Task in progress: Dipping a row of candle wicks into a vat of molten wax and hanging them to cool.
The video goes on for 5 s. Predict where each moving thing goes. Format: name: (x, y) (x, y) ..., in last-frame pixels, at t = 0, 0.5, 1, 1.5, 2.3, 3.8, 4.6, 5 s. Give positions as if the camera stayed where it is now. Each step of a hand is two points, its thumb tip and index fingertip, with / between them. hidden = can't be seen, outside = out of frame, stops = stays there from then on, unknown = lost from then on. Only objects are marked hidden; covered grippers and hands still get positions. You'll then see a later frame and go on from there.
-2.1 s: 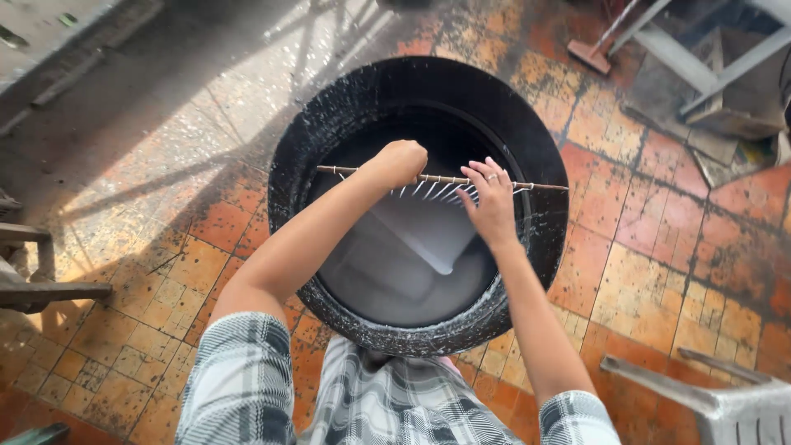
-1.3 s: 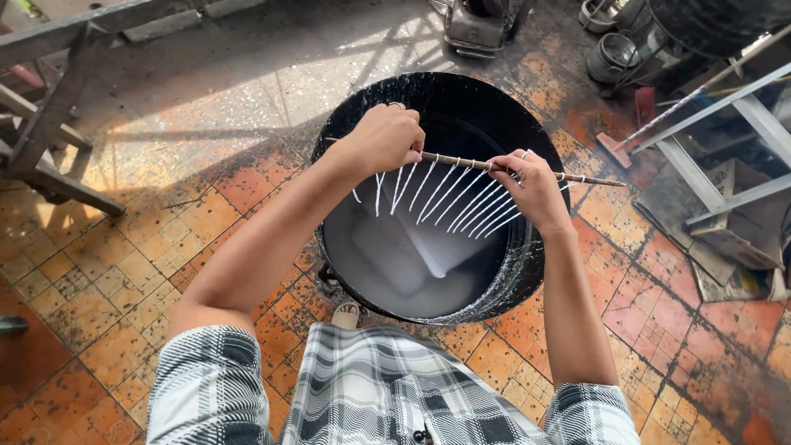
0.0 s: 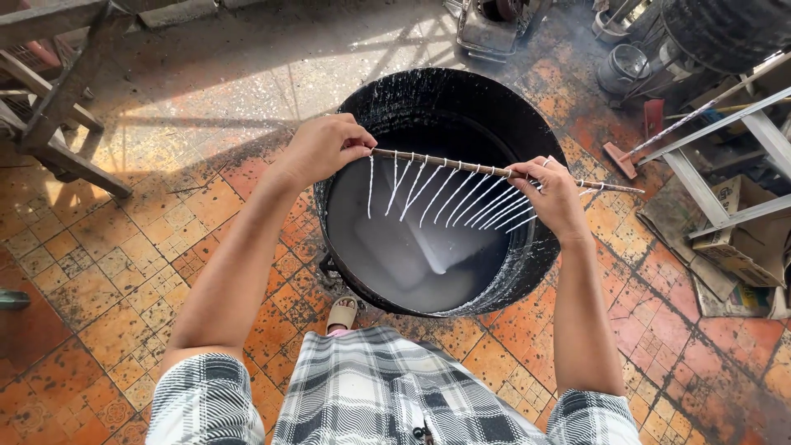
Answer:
wooden rod strung with white candle wicks: (484, 171) (481, 167) (490, 167) (490, 169) (508, 167) (506, 144) (533, 159) (545, 162)
left hand: (368, 152)/(371, 147) (366, 156)/(372, 143) (366, 170)/(368, 168) (364, 169)/(364, 166) (386, 176)/(385, 172) (376, 151)/(376, 152) (394, 158)/(394, 158) (402, 159)/(401, 159)
right hand: (509, 180)/(508, 172) (508, 177)/(507, 167) (510, 172)/(509, 160) (528, 199)/(523, 198) (411, 232)/(399, 207) (469, 301)/(477, 313) (437, 233)/(425, 213) (428, 245)/(417, 227)

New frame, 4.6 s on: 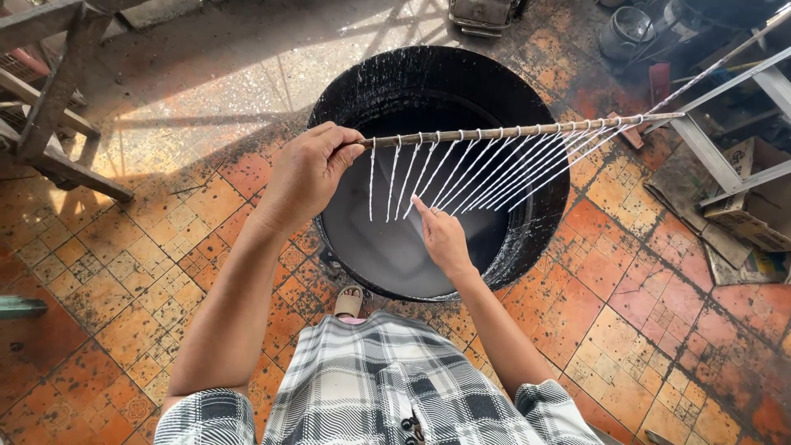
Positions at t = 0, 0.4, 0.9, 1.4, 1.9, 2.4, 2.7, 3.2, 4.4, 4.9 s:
wooden rod strung with white candle wicks: (507, 132) (518, 135) (529, 137) (524, 143) (497, 154) (497, 155) (502, 149) (476, 141) (466, 159) (466, 165)
left hand: (361, 141)/(362, 142) (367, 141)/(368, 142) (385, 140)/(386, 143) (387, 144)/(387, 145) (369, 147)/(371, 146) (363, 147)/(363, 147) (362, 136)/(363, 139) (340, 129)/(340, 132) (338, 148)/(341, 155) (341, 155)/(342, 163)
right hand: (425, 217)/(412, 197) (420, 229)/(408, 212) (435, 279)/(441, 304) (439, 242)/(438, 218) (428, 246)/(425, 221) (413, 236)/(409, 210) (413, 255)/(409, 229) (437, 288)/(448, 306) (478, 182)/(468, 160) (448, 187)/(434, 161)

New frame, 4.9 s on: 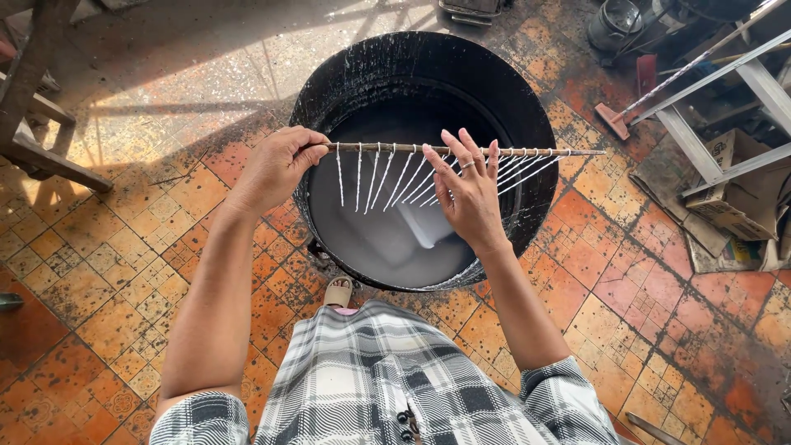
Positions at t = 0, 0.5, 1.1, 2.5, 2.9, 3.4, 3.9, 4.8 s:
wooden rod strung with white candle wicks: (455, 151) (460, 148) (457, 145) (460, 146) (455, 148) (237, 67) outside outside
left hand: (327, 140)/(328, 148) (331, 140)/(332, 148) (330, 140)/(333, 147) (324, 159)/(329, 170) (304, 164)/(314, 158) (14, 96)/(35, 83) outside outside
right hand: (437, 173)/(423, 147) (442, 232)/(453, 235) (540, 185)/(546, 165) (597, 128)/(588, 129) (608, 124)/(597, 129) unknown

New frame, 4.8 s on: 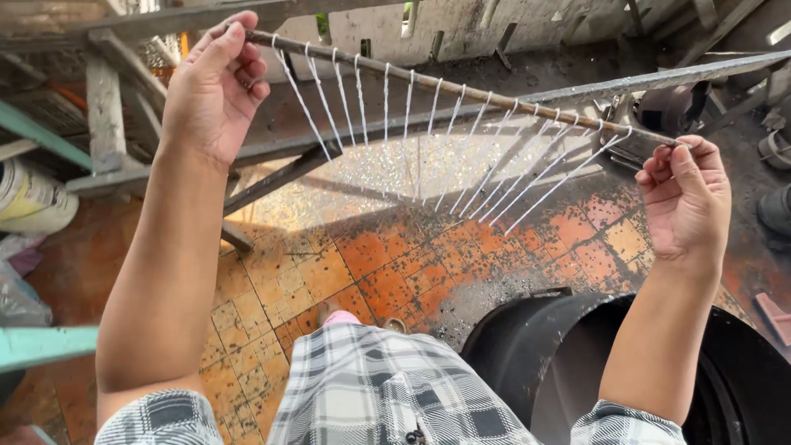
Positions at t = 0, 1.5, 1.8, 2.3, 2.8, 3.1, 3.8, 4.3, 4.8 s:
wooden rod strung with white candle wicks: (462, 91) (491, 40) (507, 56) (518, 61) (518, 60) (518, 61) (517, 58) (521, 49) (522, 49)
left hand: (240, 32)/(249, 22) outside outside outside outside outside outside outside (476, 0)/outside
right hand: (675, 149)/(682, 148) (577, 32)/(580, 33) (567, 55)/(574, 56) (568, 67)/(573, 64) stops

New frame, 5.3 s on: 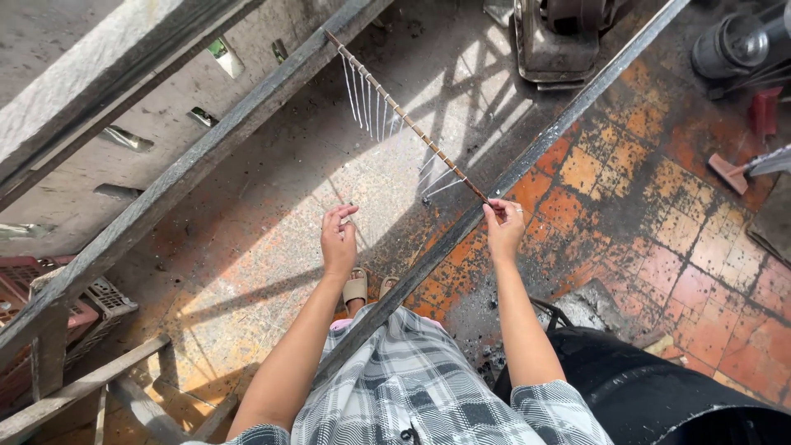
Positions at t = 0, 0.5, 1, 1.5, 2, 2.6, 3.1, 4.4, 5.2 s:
left hand: (348, 227)/(356, 210) (352, 236)/(362, 221) (356, 239)/(368, 226) (350, 246)/(361, 232) (383, 280)/(398, 270) outside outside outside outside
right hand: (485, 207)/(490, 203) (486, 209)/(490, 206) (486, 208)/(489, 206) (485, 209)/(492, 204) (473, 312)/(480, 319) outside outside unknown

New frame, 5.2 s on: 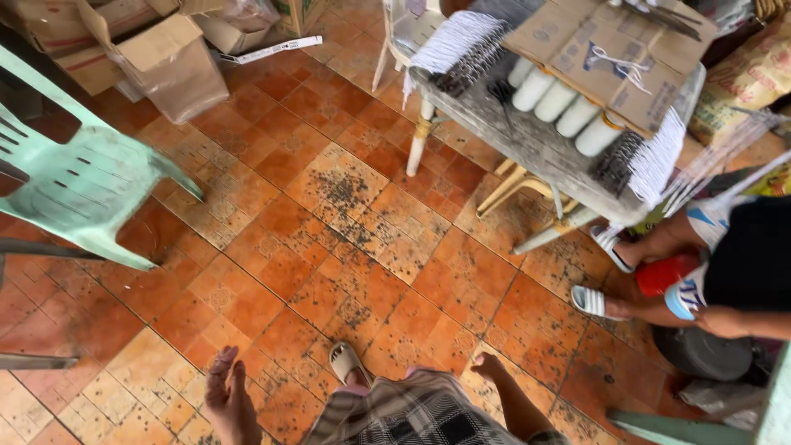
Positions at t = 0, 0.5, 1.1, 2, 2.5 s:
left hand: (240, 368)/(235, 354) (226, 181)/(230, 172) (241, 23)/(246, 25) outside outside
right hand: (471, 370)/(476, 362) (437, 317)/(445, 314) (395, 136)/(395, 131) (378, 102)/(399, 106) (448, 39)/(463, 41)

